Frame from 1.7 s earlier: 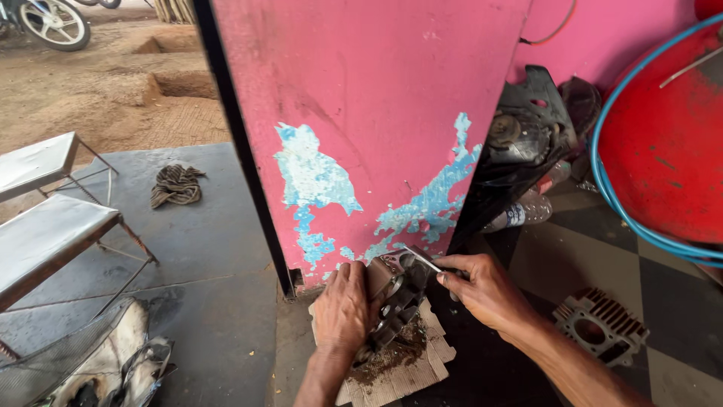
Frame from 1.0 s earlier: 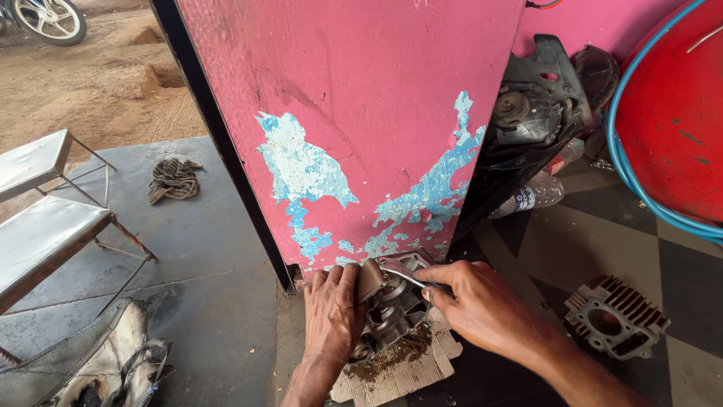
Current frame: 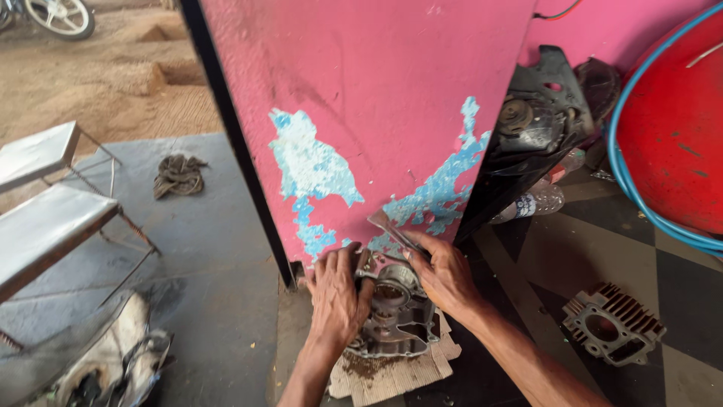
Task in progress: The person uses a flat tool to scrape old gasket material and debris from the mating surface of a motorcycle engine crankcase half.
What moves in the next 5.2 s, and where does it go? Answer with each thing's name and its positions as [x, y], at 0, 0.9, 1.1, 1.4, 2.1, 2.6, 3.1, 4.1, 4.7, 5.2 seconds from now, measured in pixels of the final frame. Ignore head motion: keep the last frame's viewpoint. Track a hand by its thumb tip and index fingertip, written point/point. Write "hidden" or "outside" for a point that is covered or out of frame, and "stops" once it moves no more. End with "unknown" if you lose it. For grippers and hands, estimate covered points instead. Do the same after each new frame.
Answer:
metal engine crankcase half: [391, 308] [362, 298] [366, 297] [373, 295] [369, 299] [369, 301] [372, 301] [368, 300] [380, 307] [373, 300]
flat metal scraper: [400, 236] [406, 268] [425, 258] [432, 269] [423, 273] [423, 272] [411, 264] [424, 272] [404, 269] [437, 272]
left hand: [368, 283]/[355, 246] [394, 304]/[370, 271] [365, 306]/[355, 279] [371, 294]/[364, 278] [375, 300]/[340, 278] [371, 303]/[341, 281] [370, 303]/[340, 281] [369, 300]/[339, 277] [383, 305]/[358, 275] [373, 301]/[344, 280]
right hand: [406, 252]/[404, 234] [407, 286]/[401, 264] [432, 284]/[426, 261] [447, 286]/[437, 266] [438, 287]/[429, 266] [440, 282]/[430, 263] [441, 276]/[427, 262] [437, 284]/[429, 265] [424, 275]/[422, 268] [450, 288]/[443, 270]

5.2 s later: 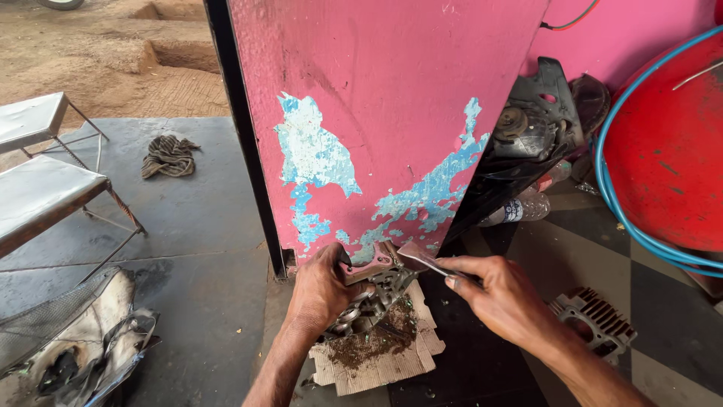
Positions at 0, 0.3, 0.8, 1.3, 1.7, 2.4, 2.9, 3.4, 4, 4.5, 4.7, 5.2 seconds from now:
flat metal scraper: [435, 265] [426, 268] [416, 259] [425, 268] [422, 264] [422, 265] [418, 263] [426, 267] [412, 267] [440, 282] [434, 285] [425, 275]
left hand: [370, 291]/[342, 269] [369, 291]/[343, 268] [373, 290]/[344, 267] [372, 288]/[344, 265] [372, 288]/[343, 265] [373, 288]/[345, 266] [376, 289]/[348, 266] [374, 288]/[346, 265] [384, 296]/[372, 270] [380, 292]/[353, 268] stops
right hand: [446, 280]/[440, 263] [437, 281]/[425, 261] [435, 278]/[423, 263] [437, 283]/[429, 265] [436, 283]/[429, 268] [434, 283]/[424, 264] [431, 280]/[422, 265] [438, 284]/[427, 267] [423, 282]/[414, 264] [453, 300]/[447, 282] [446, 302]/[440, 284] [438, 291]/[430, 273]

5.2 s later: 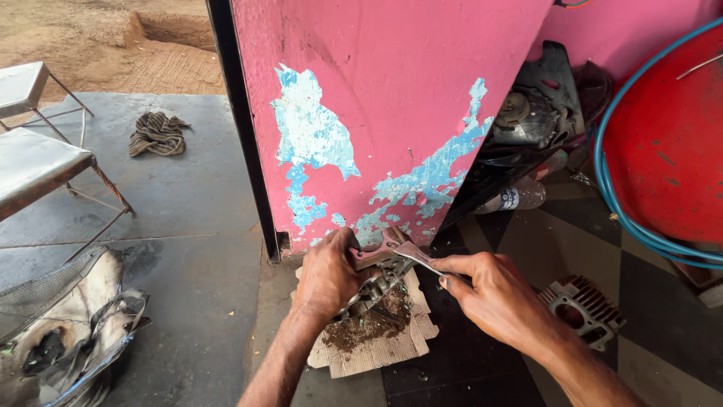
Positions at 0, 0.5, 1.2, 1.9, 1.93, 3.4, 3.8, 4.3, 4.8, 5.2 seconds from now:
metal engine crankcase half: [374, 272] [366, 280] [371, 278] [367, 278] [368, 278] [370, 279] [366, 282] [362, 278] stops
flat metal scraper: [428, 262] [435, 259] [433, 265] [441, 269] [441, 269] [436, 265] [410, 252] [411, 257] [409, 269] [391, 265]
left hand: [378, 274]/[351, 253] [366, 283]/[348, 250] [372, 284]/[351, 249] [370, 284]/[343, 257] [370, 284]/[344, 257] [372, 281]/[346, 252] [371, 281]/[344, 254] [367, 283]/[346, 249] [372, 278]/[343, 239] [368, 279]/[340, 244]
right hand: [441, 279]/[433, 261] [457, 279]/[441, 254] [449, 284]/[437, 264] [457, 291]/[448, 267] [456, 292]/[447, 267] [450, 290]/[442, 267] [423, 266]/[419, 251] [418, 271]/[410, 252] [424, 285]/[412, 264] [417, 284]/[403, 265]

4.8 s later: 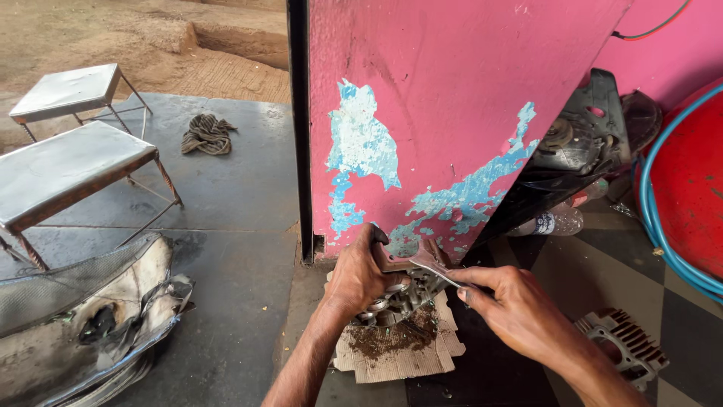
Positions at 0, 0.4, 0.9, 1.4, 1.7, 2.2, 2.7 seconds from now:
metal engine crankcase half: [396, 284] [392, 281] [391, 281] [397, 276] [400, 274] [394, 274] [388, 268]
flat metal scraper: [444, 275] [426, 270] [456, 282] [419, 300] [479, 288] [460, 270] [491, 304]
left hand: [405, 282]/[380, 242] [401, 282]/[377, 246] [404, 278]/[378, 243] [396, 275]/[375, 242] [402, 276]/[377, 245] [401, 276]/[373, 245] [391, 261]/[357, 239]
right hand: [458, 291]/[446, 271] [451, 290]/[437, 271] [462, 304]/[461, 277] [432, 326]/[434, 297] [476, 312]/[481, 284] [472, 296]/[469, 267] [495, 332]/[501, 303]

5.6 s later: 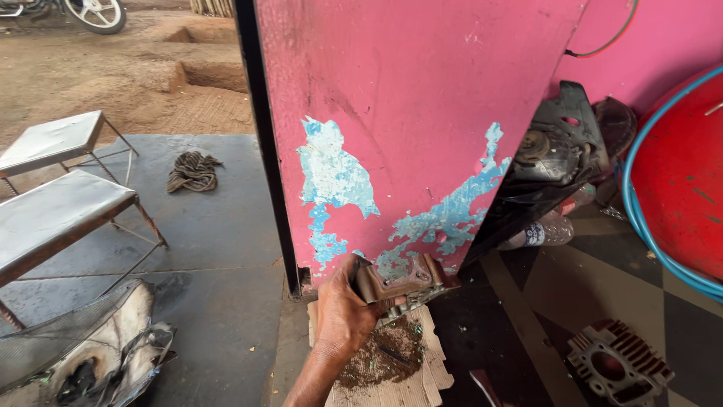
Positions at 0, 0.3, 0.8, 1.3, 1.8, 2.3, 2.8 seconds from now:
flat metal scraper: [489, 392] [471, 315] [431, 288] [433, 288] [428, 286] [456, 297] [434, 291]
left hand: [402, 301]/[368, 275] [400, 309]/[368, 284] [389, 309]/[363, 286] [392, 307]/[365, 288] [388, 308]/[362, 285] stops
right hand: [514, 389]/[513, 366] [493, 343]/[489, 321] [444, 302]/[442, 287] [442, 302]/[444, 290] [435, 295]/[435, 285] [464, 309]/[462, 297] [443, 302]/[443, 290]

